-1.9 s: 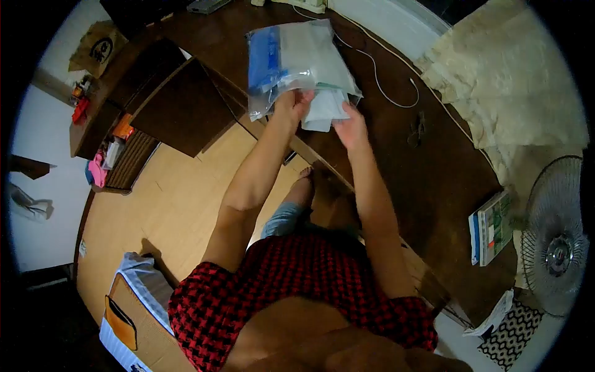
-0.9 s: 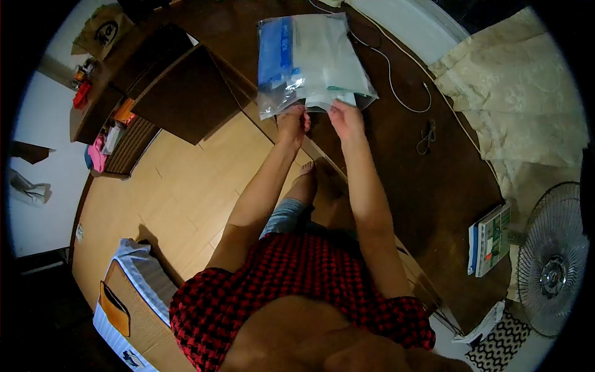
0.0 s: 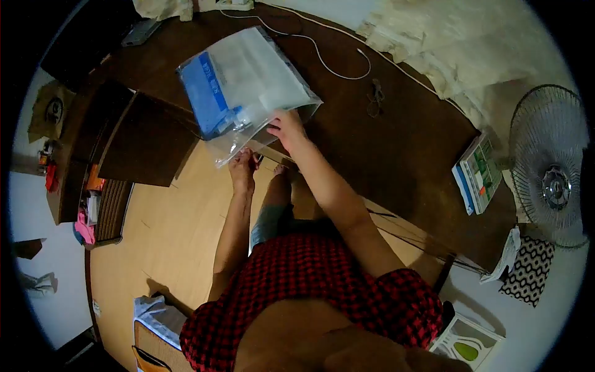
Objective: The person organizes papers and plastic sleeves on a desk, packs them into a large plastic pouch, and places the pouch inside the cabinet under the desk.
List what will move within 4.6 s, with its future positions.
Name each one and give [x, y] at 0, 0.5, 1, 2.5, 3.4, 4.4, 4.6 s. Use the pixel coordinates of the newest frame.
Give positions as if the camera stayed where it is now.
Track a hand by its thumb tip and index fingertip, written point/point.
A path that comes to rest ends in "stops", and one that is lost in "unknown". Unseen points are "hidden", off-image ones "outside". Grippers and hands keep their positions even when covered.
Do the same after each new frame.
large clear plastic pouch with blue and white contents: [246, 89] [237, 93] [227, 95] [234, 92] [85, 130] [81, 136] [101, 129]
left hand: [249, 148]/[250, 150] [236, 156]/[232, 154] [219, 154]/[223, 160] [266, 171]/[268, 176] [74, 170]/[89, 158] [75, 146]/[80, 143] [95, 145]/[100, 142]
right hand: [272, 112]/[276, 103] [270, 106]/[277, 100] [235, 160]/[238, 161] [296, 104]/[294, 106] [97, 137]/[97, 139] [92, 123]/[98, 128] [104, 109]/[111, 115]

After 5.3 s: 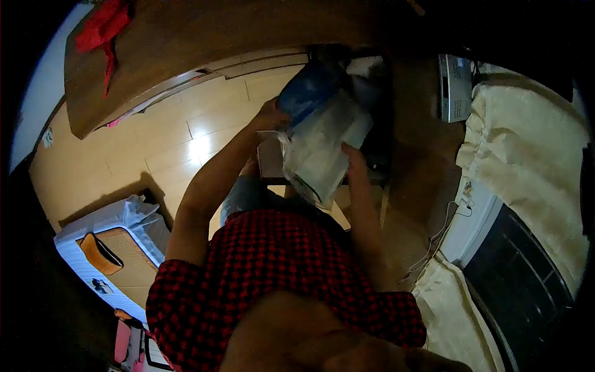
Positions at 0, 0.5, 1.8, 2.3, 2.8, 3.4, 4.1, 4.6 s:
large clear plastic pouch with blue and white contents: [322, 130] [353, 121] hidden hidden hidden hidden hidden hidden
left hand: [292, 118]/[291, 101] [346, 110]/[348, 95] [383, 88]/[381, 79] [381, 110]/[384, 100] [382, 117]/[383, 107] [386, 83]/[385, 74] [366, 76]/[360, 68] [372, 85]/[366, 76]

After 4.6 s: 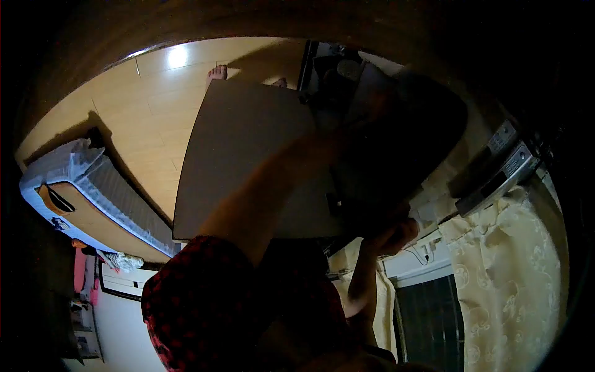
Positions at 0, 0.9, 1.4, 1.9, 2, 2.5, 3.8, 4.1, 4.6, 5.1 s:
dark brown cabinet door: [251, 149] [251, 149] [251, 149] [251, 149] [251, 149] [251, 149] [286, 212] [353, 244] [341, 214] [334, 277]
left hand: [394, 98]/[391, 76] [383, 126]/[385, 108] [369, 144]/[373, 130] [372, 129]/[374, 110] [374, 123]/[374, 102] unknown

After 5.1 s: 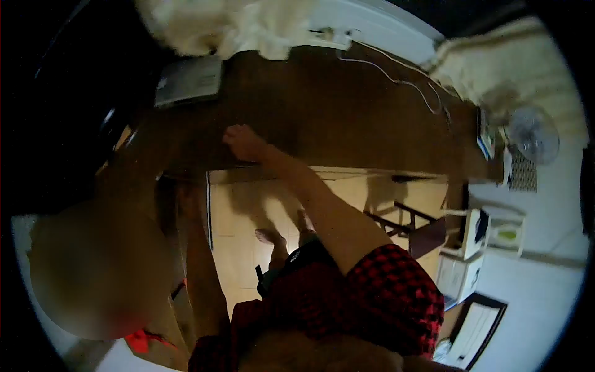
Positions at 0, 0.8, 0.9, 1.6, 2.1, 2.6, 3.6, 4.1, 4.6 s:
dark brown cabinet door: [186, 219] [246, 237] [246, 237] hidden hidden hidden hidden hidden hidden
dark red wooden stool: [423, 236] [423, 236] [423, 236] [423, 236] [424, 240] [431, 233] [420, 187] [432, 187] [432, 187]
small coiled grey cable: [447, 116] [447, 116] [447, 116] [447, 116] [459, 172] [459, 174] [461, 177] [461, 178] [466, 179]
left hand: [200, 170]/[203, 166] [336, 225]/[338, 225] [364, 219]/[363, 219] [442, 116]/[451, 114] [461, 166]/[460, 163] [460, 169]/[463, 166] [461, 170]/[463, 168] [461, 170]/[462, 167] [466, 172]/[466, 168]
right hand: [232, 146]/[227, 141] [408, 243]/[406, 242] [403, 249]/[401, 248] [417, 251]/[416, 250] [421, 251]/[424, 255] [428, 244]/[427, 240] [411, 193]/[408, 189] [447, 189]/[446, 188] [461, 179]/[458, 177]

